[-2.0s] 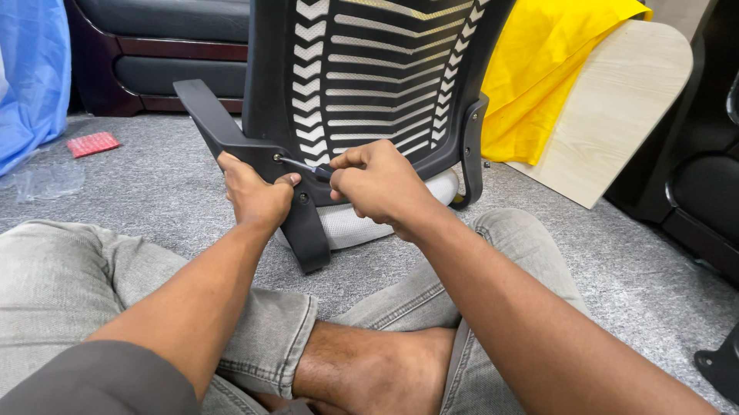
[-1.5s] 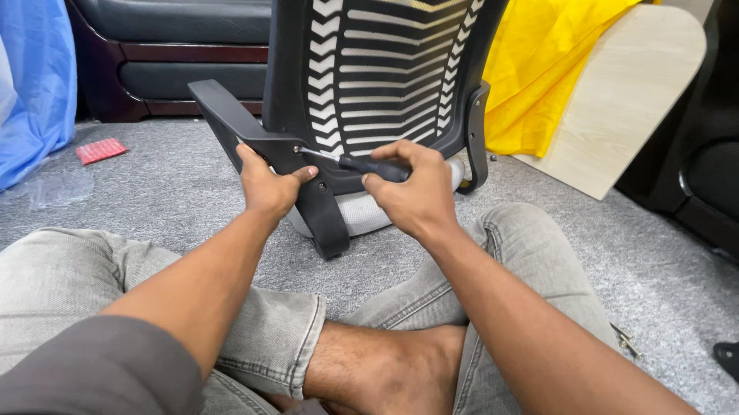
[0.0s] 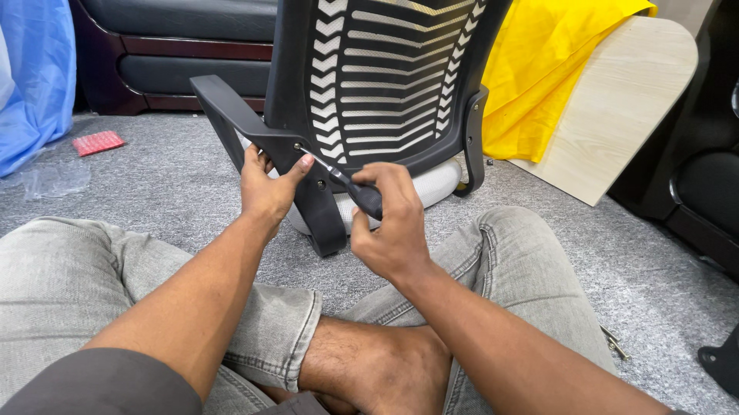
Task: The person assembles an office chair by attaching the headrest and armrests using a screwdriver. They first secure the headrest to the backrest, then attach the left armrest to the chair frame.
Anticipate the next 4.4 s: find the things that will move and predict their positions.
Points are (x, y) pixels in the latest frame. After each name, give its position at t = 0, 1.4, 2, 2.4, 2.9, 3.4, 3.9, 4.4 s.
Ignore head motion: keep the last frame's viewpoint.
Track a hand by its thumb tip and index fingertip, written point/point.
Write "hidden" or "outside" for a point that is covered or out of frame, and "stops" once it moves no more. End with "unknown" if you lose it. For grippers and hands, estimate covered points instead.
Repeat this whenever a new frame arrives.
black-handled screwdriver: (345, 182) (343, 179) (344, 176) (347, 175) (341, 176) (346, 180) (355, 178) (376, 193)
left hand: (312, 161)/(272, 140) (312, 163)/(270, 141) (312, 163)/(272, 142) (312, 164)/(273, 143) (311, 165)/(274, 141) (314, 166)/(275, 143) (313, 172)/(259, 151) (317, 185)/(297, 184)
right hand: (360, 208)/(361, 181) (346, 202)/(355, 174) (359, 200)/(361, 172) (362, 203)/(364, 171) (349, 204)/(351, 178) (353, 200)/(355, 177) (373, 198)/(366, 177) (390, 197)/(398, 189)

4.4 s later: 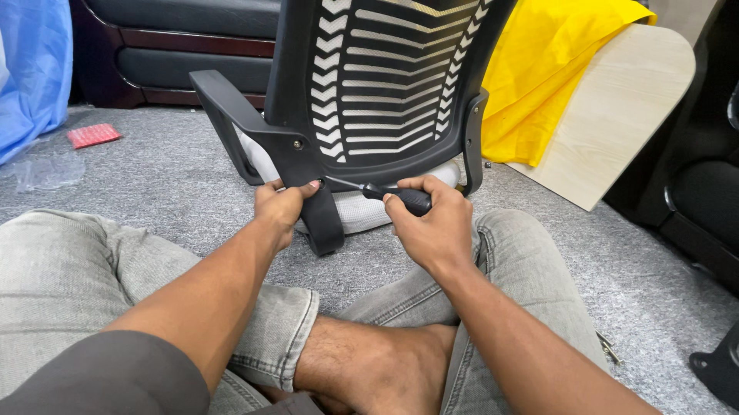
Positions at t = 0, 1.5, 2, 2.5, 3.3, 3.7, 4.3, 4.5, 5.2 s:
black-handled screwdriver: (376, 193) (361, 206) (360, 206) (360, 213) (358, 212) (362, 209) (358, 210) (353, 214) (359, 209)
right hand: (391, 196)/(399, 189) (367, 215)/(372, 205) (365, 222)/(365, 200) (367, 225)/(364, 214) (364, 231)/(360, 208) (376, 218)/(360, 200) (370, 234)/(365, 199) (367, 240)/(353, 202) (374, 213)/(361, 204)

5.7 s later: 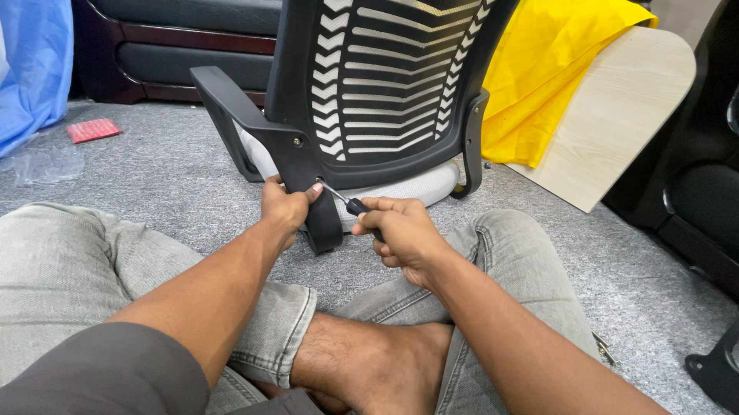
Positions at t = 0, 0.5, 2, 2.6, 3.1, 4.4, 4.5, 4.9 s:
right hand: (365, 220)/(357, 200) (363, 220)/(363, 198) (356, 232)/(355, 201) (373, 223)/(366, 203) (379, 206)/(363, 201) (370, 208)/(356, 200) (366, 225)/(361, 204) (375, 210)/(363, 197)

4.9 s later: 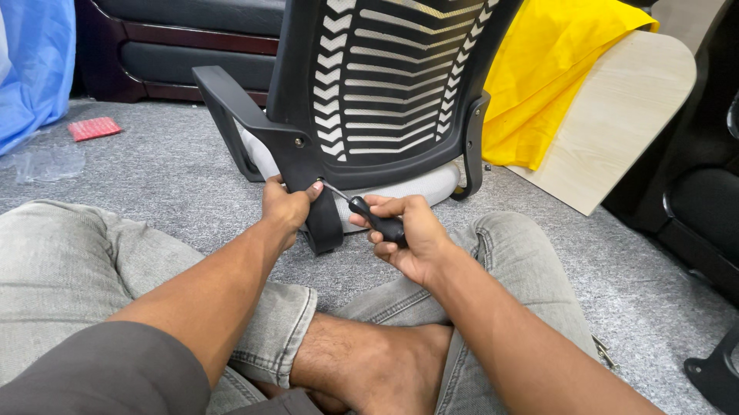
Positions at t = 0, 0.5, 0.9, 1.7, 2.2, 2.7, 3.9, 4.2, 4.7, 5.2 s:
right hand: (376, 211)/(364, 198) (370, 218)/(363, 203) (363, 235)/(358, 213) (369, 224)/(364, 201) (370, 216)/(360, 200) (374, 214)/(365, 199) (364, 226)/(362, 210) (365, 219)/(351, 202) (371, 226)/(362, 192) (368, 233)/(362, 202)

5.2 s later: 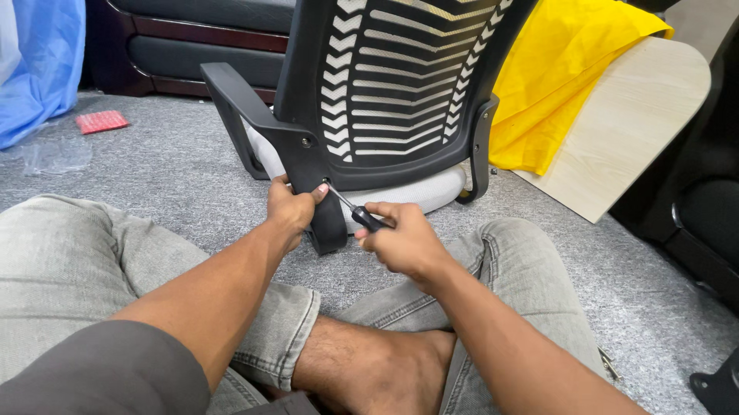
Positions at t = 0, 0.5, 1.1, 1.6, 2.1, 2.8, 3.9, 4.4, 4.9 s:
right hand: (373, 237)/(367, 206) (366, 241)/(363, 208) (375, 219)/(367, 206) (375, 226)/(365, 203) (369, 240)/(365, 204) (380, 239)/(372, 209) (373, 232)/(371, 204) (374, 226)/(365, 203) (365, 239)/(365, 212)

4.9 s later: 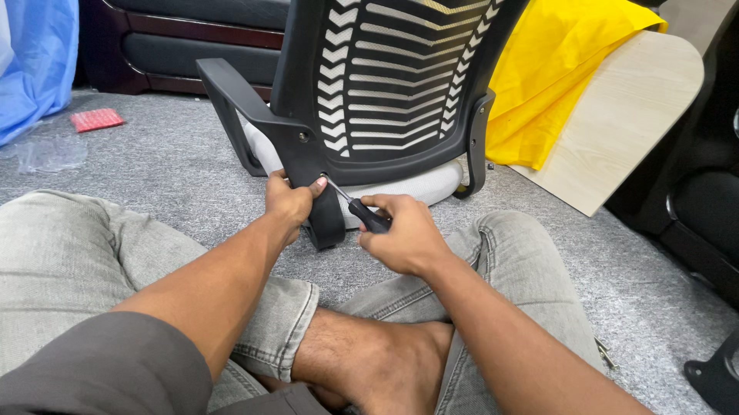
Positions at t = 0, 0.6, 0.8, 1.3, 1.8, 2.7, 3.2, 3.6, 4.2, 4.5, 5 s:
right hand: (364, 232)/(364, 205) (380, 209)/(367, 191) (379, 218)/(367, 192) (373, 208)/(356, 195) (381, 201)/(368, 194) (380, 211)/(374, 207) (380, 212)/(368, 203) (380, 211)/(373, 205) (378, 214)/(365, 201) (368, 228)/(363, 196) (368, 233)/(358, 194)

